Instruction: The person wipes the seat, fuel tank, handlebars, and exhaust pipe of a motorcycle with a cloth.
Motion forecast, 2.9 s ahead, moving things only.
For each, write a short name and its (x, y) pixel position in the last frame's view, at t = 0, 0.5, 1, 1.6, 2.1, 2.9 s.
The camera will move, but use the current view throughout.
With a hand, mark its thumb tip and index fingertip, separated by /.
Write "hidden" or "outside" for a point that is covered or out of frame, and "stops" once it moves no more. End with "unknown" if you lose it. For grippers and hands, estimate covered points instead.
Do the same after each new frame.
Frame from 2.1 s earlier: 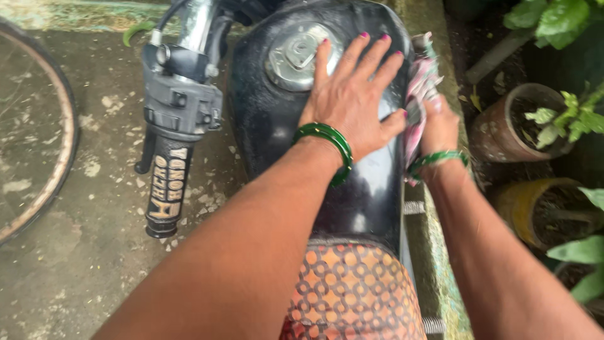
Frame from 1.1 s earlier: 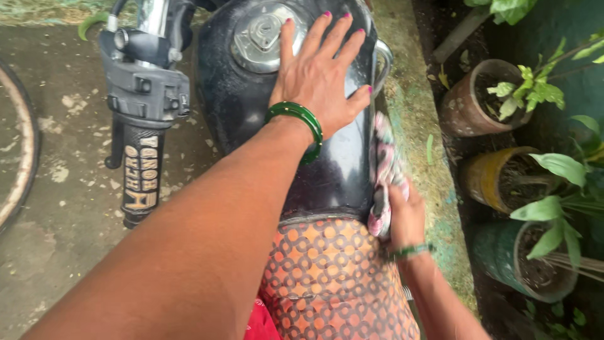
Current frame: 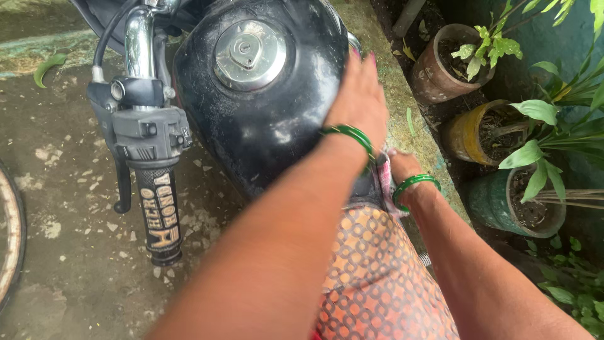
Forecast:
pink, white and green checked cloth: (386, 181) (392, 198) (381, 180) (364, 173) (410, 243) (390, 198)
left hand: (379, 118)/(374, 83) (386, 138)/(380, 131) (365, 129)/(357, 113) (353, 129)/(343, 107) (352, 118)/(336, 105) (348, 111)/(340, 97)
right hand: (392, 153)/(387, 163) (395, 191)/(397, 180) (378, 178)/(377, 166) (360, 142)/(360, 145) (403, 226)/(396, 240) (392, 191)/(387, 187)

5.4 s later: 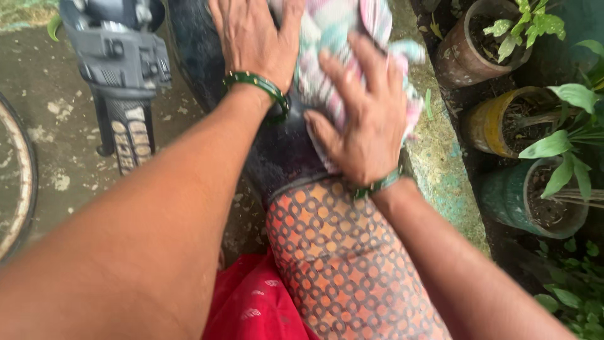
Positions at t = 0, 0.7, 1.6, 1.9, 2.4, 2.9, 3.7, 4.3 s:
pink, white and green checked cloth: (354, 61) (351, 58) (323, 47) (305, 49) (289, 49) (281, 71) (294, 22) (281, 36)
left hand: outside (289, 4)/outside (282, 18)/(268, 22) (268, 35)/(253, 8) outside outside (214, 9)/outside (220, 22)/outside
right hand: (309, 115)/(326, 59) (313, 76)/(306, 30) (286, 85)/(282, 42) (251, 106)/(244, 61) (229, 103)/(221, 56) (212, 112)/(200, 73) (263, 38)/(258, 5) (246, 78)/(238, 29)

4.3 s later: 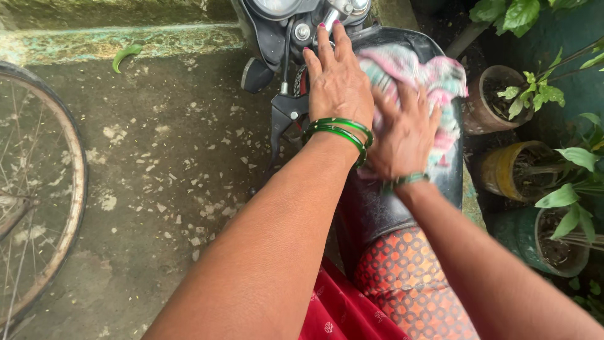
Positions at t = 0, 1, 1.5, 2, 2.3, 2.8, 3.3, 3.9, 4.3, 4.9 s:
pink, white and green checked cloth: (413, 94) (422, 105) (429, 114) (429, 69) (431, 72) (434, 118) (431, 162) (347, 101) (341, 70) (343, 88)
left hand: (356, 78)/(339, 50) (340, 71)/(333, 45) (340, 69)/(338, 49) (341, 69)/(341, 53) (341, 70)/(342, 55) (339, 79)/(330, 32) (376, 90)/(333, 49) (304, 7)/(366, 50) outside/(353, 31) (288, 1)/(352, 41)
right hand: (370, 124)/(373, 85) (383, 129)/(397, 88) (390, 151)/(403, 108) (407, 66)/(427, 35) (405, 90)/(414, 52) (394, 152)/(405, 108) (398, 221)/(390, 173) (348, 123)/(341, 79) (332, 77)/(341, 41) (329, 52)/(355, 34)

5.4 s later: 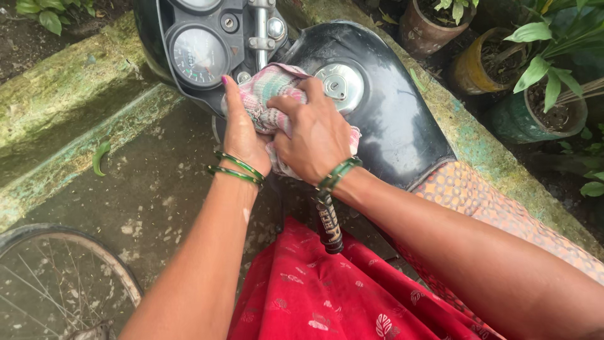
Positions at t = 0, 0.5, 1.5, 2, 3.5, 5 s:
pink, white and green checked cloth: (281, 109) (252, 82) (278, 174) (237, 100) (266, 106) (284, 128)
left hand: (223, 80)/(275, 80) (266, 105)/(249, 84) (189, 164)/(209, 150) (218, 156)/(224, 147) (206, 121)/(231, 119) (178, 129)/(240, 120)
right hand: (282, 134)/(272, 102) (244, 82)/(253, 50) (314, 218)/(278, 191) (260, 150)/(230, 120) (215, 131)/(227, 125) (229, 150)/(242, 148)

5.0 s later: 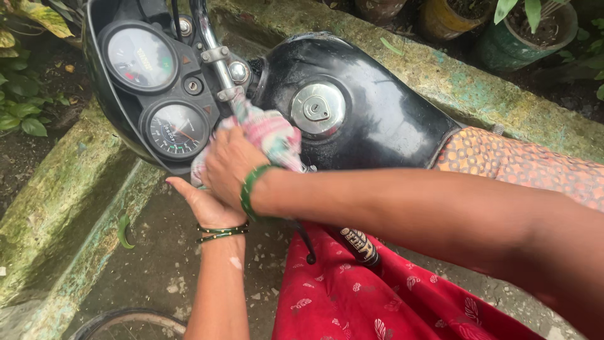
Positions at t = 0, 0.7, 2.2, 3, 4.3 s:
pink, white and green checked cloth: (260, 140) (244, 143) (296, 229) (293, 204) (266, 170)
left hand: (166, 177)/(219, 144) (179, 201)/(229, 167) (211, 222)/(230, 209) (217, 219)/(240, 188) (249, 178)/(253, 164)
right hand: (217, 180)/(229, 172) (208, 183)/(211, 175) (295, 231)/(261, 215) (327, 227)/(294, 227) (283, 176)/(290, 148)

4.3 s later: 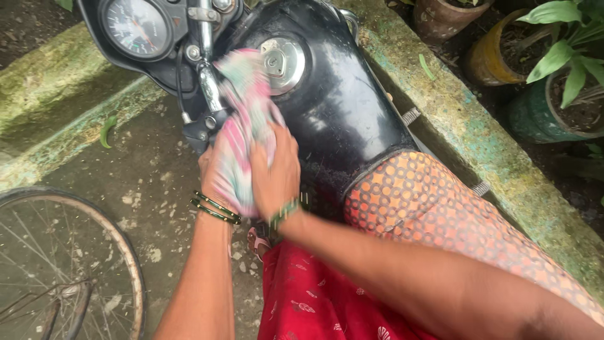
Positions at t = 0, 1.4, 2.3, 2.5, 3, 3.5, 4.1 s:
pink, white and green checked cloth: (243, 132) (273, 199) (271, 198) (263, 194) (283, 200) (265, 192) (270, 196)
left hand: (224, 133)/(235, 122) (222, 133)/(233, 133) (216, 137)/(232, 137) (219, 138)/(238, 139) (229, 143)/(243, 141) stops
right hand: (257, 145)/(275, 123) (262, 178)/(253, 185) (256, 172)/(248, 182) (272, 189)/(274, 180) (266, 172)/(259, 184) (274, 177)/(276, 175) (281, 168)/(277, 171)

